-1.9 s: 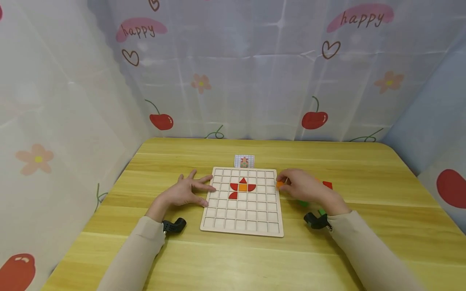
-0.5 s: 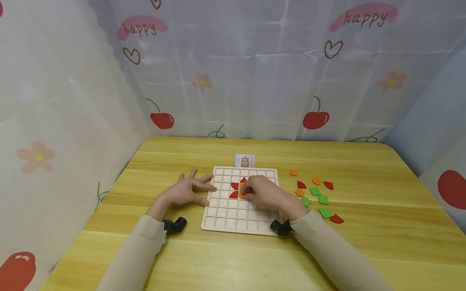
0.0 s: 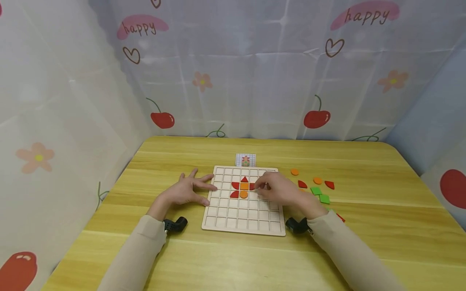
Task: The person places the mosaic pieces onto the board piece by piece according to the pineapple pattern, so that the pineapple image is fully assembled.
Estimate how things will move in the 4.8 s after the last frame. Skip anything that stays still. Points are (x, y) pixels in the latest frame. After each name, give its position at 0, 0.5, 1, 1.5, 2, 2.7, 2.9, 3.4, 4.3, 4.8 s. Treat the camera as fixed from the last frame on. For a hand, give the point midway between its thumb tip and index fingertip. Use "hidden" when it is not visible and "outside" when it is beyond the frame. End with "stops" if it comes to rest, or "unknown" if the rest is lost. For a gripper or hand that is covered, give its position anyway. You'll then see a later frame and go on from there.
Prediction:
red quarter-circle mosaic piece: (330, 185) (329, 184) (329, 183) (330, 184) (334, 188) (336, 189) (336, 188) (320, 183) (259, 190) (253, 194)
right hand: (258, 191) (296, 189) (330, 186) (334, 186) (336, 187) (334, 189) (334, 190) (319, 184) (259, 193) (253, 196)

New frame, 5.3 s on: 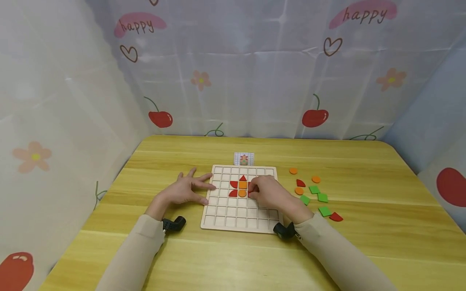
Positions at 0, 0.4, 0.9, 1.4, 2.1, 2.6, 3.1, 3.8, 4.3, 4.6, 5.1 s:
orange round mosaic piece: (316, 179) (316, 179) (316, 179) (316, 179) (317, 180) (306, 180) (272, 186) (235, 197) (231, 202) stops
right hand: (251, 195) (254, 193) (275, 194) (309, 185) (318, 181) (306, 182) (272, 187) (235, 199) (232, 203) (239, 201) (272, 195)

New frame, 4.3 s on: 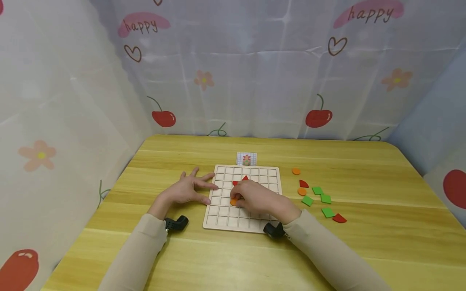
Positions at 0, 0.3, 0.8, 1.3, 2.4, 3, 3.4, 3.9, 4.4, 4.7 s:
green square mosaic piece: (325, 198) (325, 198) (325, 198) (325, 198) (325, 198) (326, 197) (319, 194) (287, 188) (253, 193) (245, 200)
right hand: (235, 203) (242, 201) (275, 195) (305, 193) (331, 201) (330, 200) (322, 195) (292, 190) (258, 194) (250, 201)

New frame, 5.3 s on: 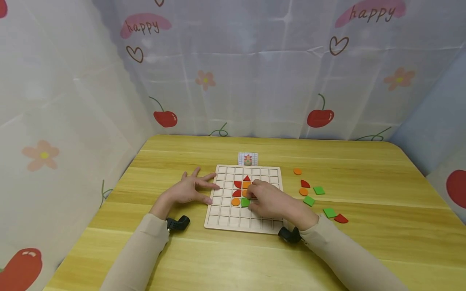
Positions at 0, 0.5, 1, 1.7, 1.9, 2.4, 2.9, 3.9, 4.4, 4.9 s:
orange round mosaic piece: (298, 171) (298, 171) (298, 171) (298, 171) (298, 171) (298, 171) (284, 177) (258, 202) stops
right hand: (251, 203) (246, 203) (249, 201) (293, 170) (295, 169) (299, 172) (284, 178) (258, 203) (256, 204) (267, 198)

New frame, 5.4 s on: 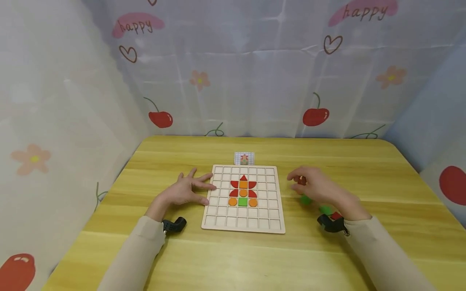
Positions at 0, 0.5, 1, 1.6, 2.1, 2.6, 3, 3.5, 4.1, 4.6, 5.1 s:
green square mosaic piece: (314, 188) (314, 188) (314, 187) (313, 187) (278, 182) (243, 199) (233, 208) stops
right hand: (291, 185) (305, 182) (312, 188) (314, 188) (280, 184) (245, 203) (234, 211) (233, 213) (262, 206) (299, 205) (322, 206)

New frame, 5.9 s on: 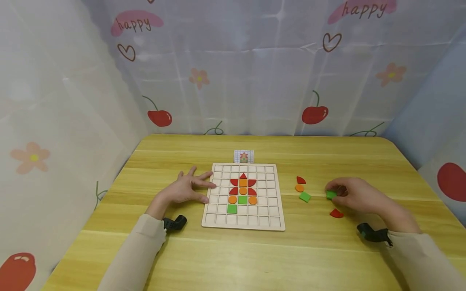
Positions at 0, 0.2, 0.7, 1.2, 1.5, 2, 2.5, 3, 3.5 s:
green square mosaic piece: (331, 195) (316, 191) (274, 197) (254, 208) stops
right hand: (329, 196) (315, 193) (275, 198) (255, 210) (255, 213) (262, 210) (290, 189) (303, 189) (299, 185)

